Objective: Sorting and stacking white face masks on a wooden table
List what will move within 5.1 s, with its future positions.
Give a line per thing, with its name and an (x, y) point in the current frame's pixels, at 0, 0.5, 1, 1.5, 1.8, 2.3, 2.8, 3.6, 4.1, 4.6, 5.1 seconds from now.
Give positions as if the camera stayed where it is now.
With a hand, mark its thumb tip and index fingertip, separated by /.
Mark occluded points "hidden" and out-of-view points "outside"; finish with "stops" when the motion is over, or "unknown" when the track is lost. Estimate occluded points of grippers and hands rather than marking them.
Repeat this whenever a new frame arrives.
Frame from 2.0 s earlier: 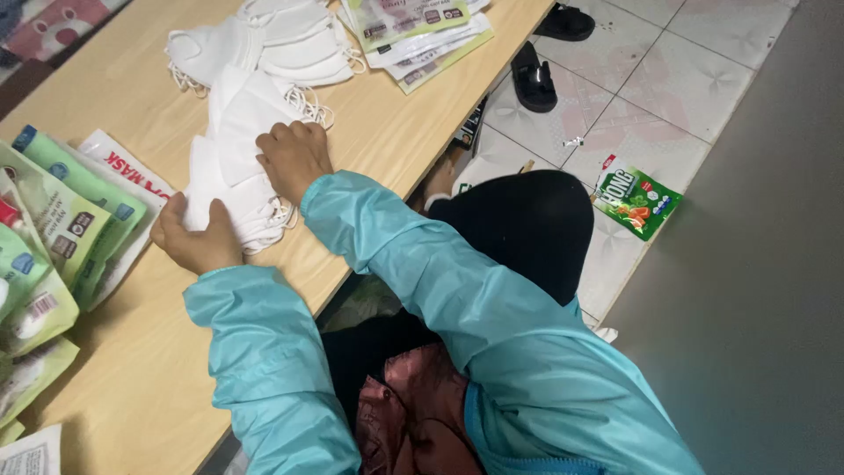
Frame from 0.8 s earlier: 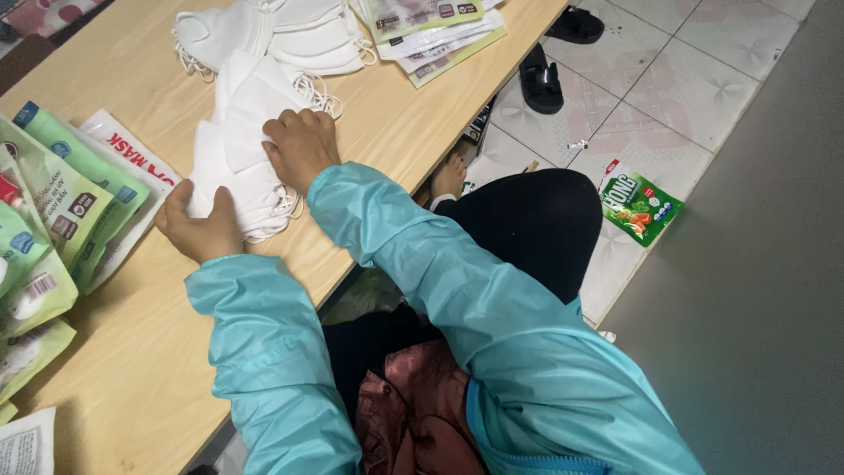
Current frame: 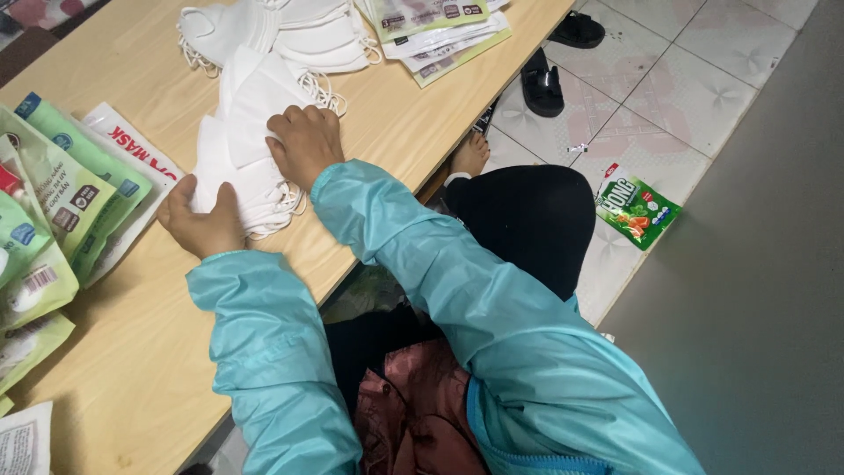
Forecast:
stack of white face masks: (244, 183) (244, 183) (244, 183) (244, 183) (244, 183) (222, 177) (250, 172) (244, 155) (248, 157) (249, 160) (240, 150)
white face mask: hidden hidden (261, 117) (213, 109) (187, 161) (195, 167) (206, 177) hidden hidden hidden hidden
white face mask: hidden hidden hidden hidden hidden hidden (250, 74) (203, 158) (208, 162) hidden hidden
white face mask: hidden hidden hidden hidden hidden hidden hidden (245, 92) (204, 65) (201, 155) (197, 150)
left hand: (223, 185)/(191, 178) (223, 184)/(192, 178) (221, 186)/(192, 181) (188, 172)/(183, 185) (157, 175)/(160, 153) (193, 181)/(120, 176) (186, 201)/(140, 178) (193, 196)/(158, 178) (189, 201)/(179, 185) (202, 190)/(175, 168) (193, 189)/(173, 179)
right hand: (271, 140)/(271, 127) (269, 141)/(269, 128) (269, 134)/(272, 133) (238, 121)/(241, 117) (208, 170)/(206, 166) (272, 144)/(253, 106) (274, 91)/(278, 79) (262, 145)/(257, 113) (241, 70)/(238, 71) (221, 123)/(233, 123) (275, 141)/(264, 134)

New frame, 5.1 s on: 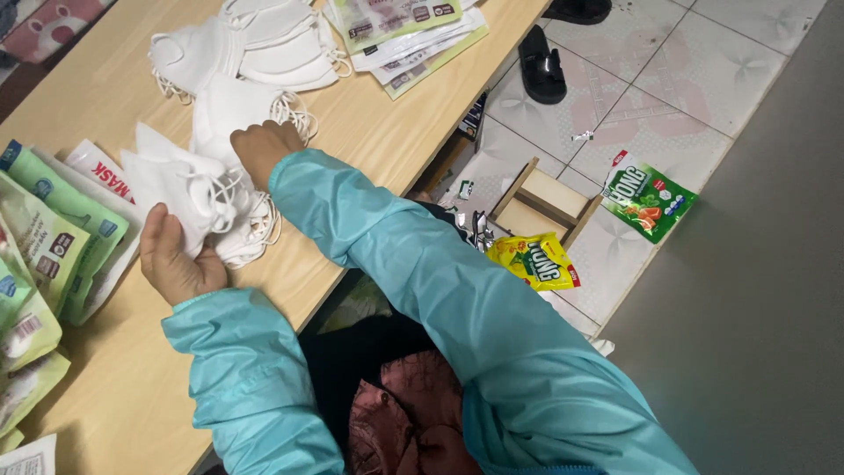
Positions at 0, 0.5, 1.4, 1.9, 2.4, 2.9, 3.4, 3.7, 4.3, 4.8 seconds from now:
stack of white face masks: (191, 198) (201, 200) (198, 218) (182, 191) (190, 193) (206, 198) (204, 196) (204, 195) (205, 198) (216, 202)
white face mask: (227, 112) (221, 113) (165, 194) (147, 177) (163, 181) hidden hidden hidden hidden hidden
white face mask: hidden hidden hidden hidden (231, 105) (179, 107) (189, 180) (191, 182) hidden hidden
white face mask: hidden hidden hidden hidden hidden hidden hidden (223, 113) (213, 78) (193, 178)
left hand: (177, 217)/(158, 208) (177, 228)/(165, 211) (218, 203)/(204, 184) (159, 208)/(153, 203) (179, 201)/(100, 207) (184, 198)/(180, 194) (181, 207)/(165, 202) (185, 215)/(165, 201) (180, 210)/(178, 203) (187, 211)/(186, 217)
right hand: (258, 160)/(246, 153) (226, 78)/(221, 74) (175, 144)/(168, 134) (232, 112)/(225, 92) (258, 126)/(252, 125) (211, 131)/(200, 129) (263, 149)/(241, 135) (259, 134)/(252, 129) (235, 76)/(236, 72) (214, 150)/(203, 141)

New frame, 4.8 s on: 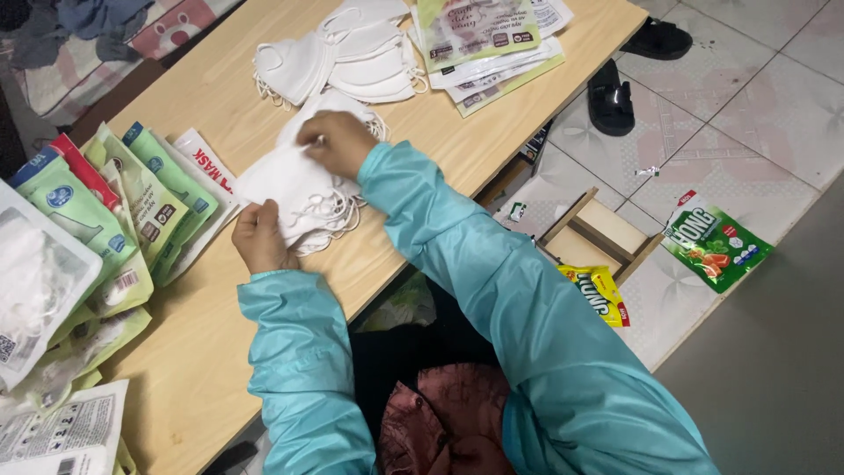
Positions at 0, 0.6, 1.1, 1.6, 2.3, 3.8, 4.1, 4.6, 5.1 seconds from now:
stack of white face masks: (295, 198) (292, 197) (292, 198) (291, 196) (295, 194) (302, 192) (303, 192) (300, 188) (311, 205)
pile of white face masks: (336, 108) (336, 108) (336, 108) (322, 121) (336, 123) (336, 110) stops
white face mask: hidden (312, 90) (282, 174) (278, 183) (282, 184) hidden hidden hidden hidden
white face mask: hidden hidden hidden hidden (341, 118) (314, 183) (316, 187) hidden hidden
white face mask: hidden hidden hidden hidden hidden hidden (345, 111) (343, 91) (297, 146)
left hand: (268, 203)/(266, 208) (265, 211)/(259, 196) (262, 191)/(254, 193) (261, 193)/(245, 196) (272, 202)/(251, 193) (274, 183)/(281, 188) (285, 193)/(282, 191) (279, 201)/(272, 183) (272, 187)/(278, 188)
right hand: (303, 152)/(295, 143) (337, 108)/(332, 104) (296, 131)/(296, 127) (329, 153)/(350, 103) (358, 106)/(362, 67) (317, 117)/(328, 117) (368, 135)/(378, 101) (365, 68)/(374, 64) (311, 128)/(321, 124)

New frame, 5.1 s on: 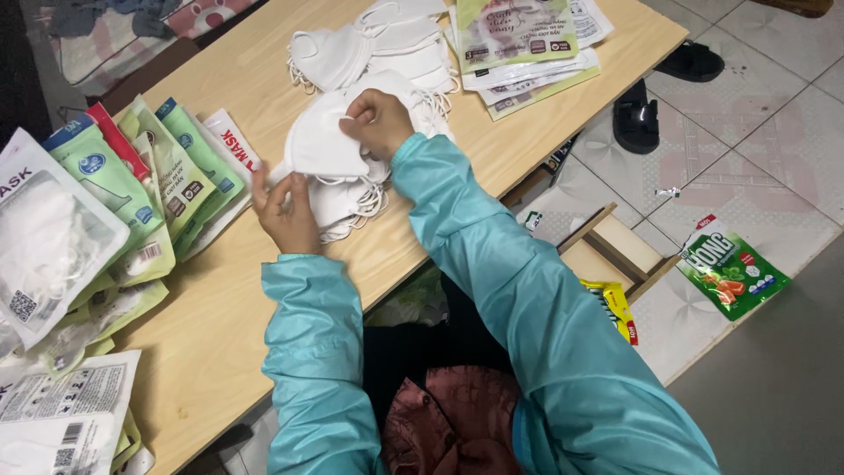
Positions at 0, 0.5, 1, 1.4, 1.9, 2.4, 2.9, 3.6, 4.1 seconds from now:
stack of white face masks: (332, 198) (326, 191) (327, 185) (331, 183) (331, 183) (339, 204) (337, 173) (286, 96) (287, 125)
white face mask: (324, 139) (323, 127) (314, 165) (320, 172) (317, 174) hidden hidden hidden hidden
white face mask: hidden hidden hidden (375, 106) (380, 56) (294, 172) (282, 179) (258, 194) (300, 185)
left hand: (297, 177)/(302, 178) (272, 186)/(279, 191) (290, 185)/(266, 176) (290, 189)/(288, 175) (290, 189)/(290, 176) (298, 173)/(280, 184) (274, 178)/(246, 193) (249, 201)/(237, 199) (294, 184)/(265, 178)
right hand: (340, 122)/(350, 119) (343, 103)/(355, 101) (333, 127)/(335, 131) (399, 128)/(409, 101) (409, 66)/(413, 64) (319, 167)/(324, 159) (334, 169)/(356, 136) (320, 103)/(341, 51) (384, 135)/(393, 93)

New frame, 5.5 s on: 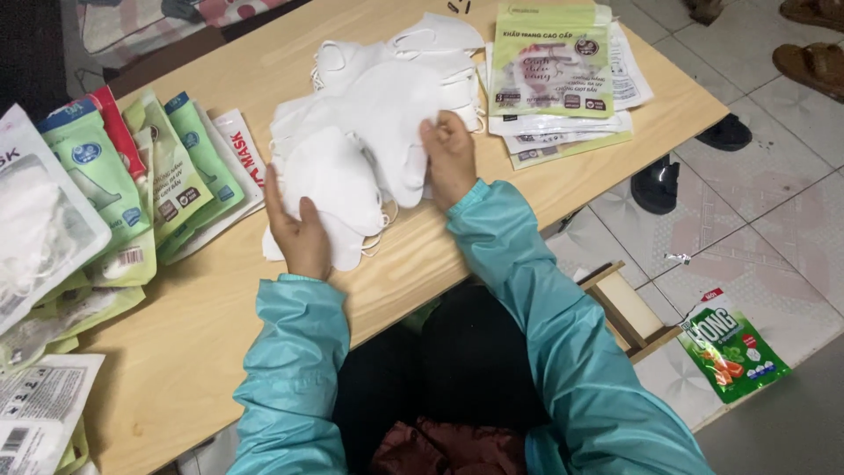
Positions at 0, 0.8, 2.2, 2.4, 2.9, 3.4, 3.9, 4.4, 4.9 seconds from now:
white face mask: (396, 121) (345, 191) (376, 232) (379, 236) (374, 248) (369, 253) stops
white face mask: hidden (404, 142) (375, 183) (369, 189) (377, 206) (377, 204) stops
left hand: (301, 200)/(263, 164) (316, 200)/(314, 183) (329, 193)/(344, 201) (349, 188)/(356, 179) (352, 198)/(355, 188) (345, 207)/(345, 198) stops
right hand: (426, 120)/(427, 114) (422, 155)/(427, 117) (405, 152)/(397, 147) (410, 159)/(404, 166) (399, 187)/(402, 202) (546, 278)/(557, 243) (587, 245)/(582, 204) (585, 252)/(581, 210) (586, 263)/(570, 211)

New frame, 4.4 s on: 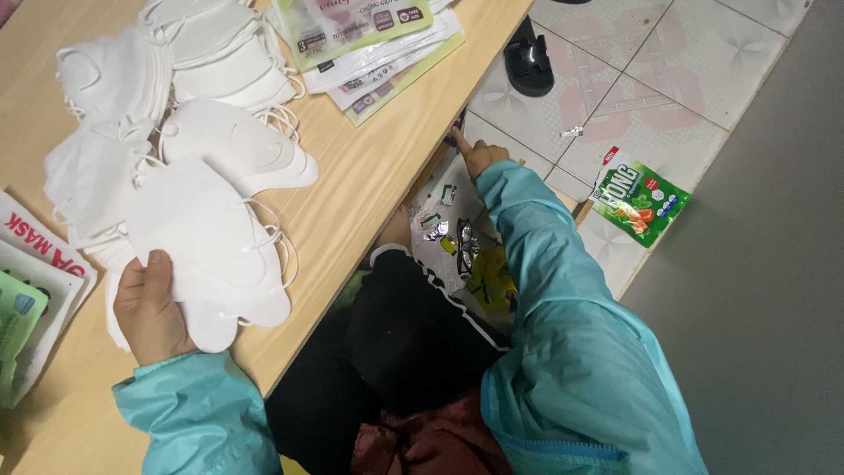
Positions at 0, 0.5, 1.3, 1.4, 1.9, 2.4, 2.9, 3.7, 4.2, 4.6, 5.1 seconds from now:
white face mask: (198, 224) (197, 225) (198, 227) (197, 227) (198, 226) (197, 228) (191, 220) (183, 256) (162, 271) hidden hidden
white face mask: hidden hidden hidden hidden hidden hidden hidden (169, 149) (171, 168) (156, 250) (133, 253)
left hand: (158, 254)/(159, 247) (156, 254)/(159, 250) (156, 257)/(159, 250) (156, 257)/(159, 251) (157, 256)/(160, 250) (158, 258)/(157, 257) (152, 251)/(151, 247) (121, 253)/(122, 247) (104, 275)/(89, 250) (126, 264)/(87, 249) (109, 275)/(83, 260)
right hand: (476, 168)/(455, 127) (479, 180)/(444, 132) (478, 176)/(446, 135) (475, 173)/(444, 132) (471, 168)/(444, 132) (435, 199)/(437, 198) (197, 199)/(187, 162) (197, 99)/(203, 96) (192, 105)/(200, 98) (153, 179)/(167, 176) (208, 152)/(198, 142)

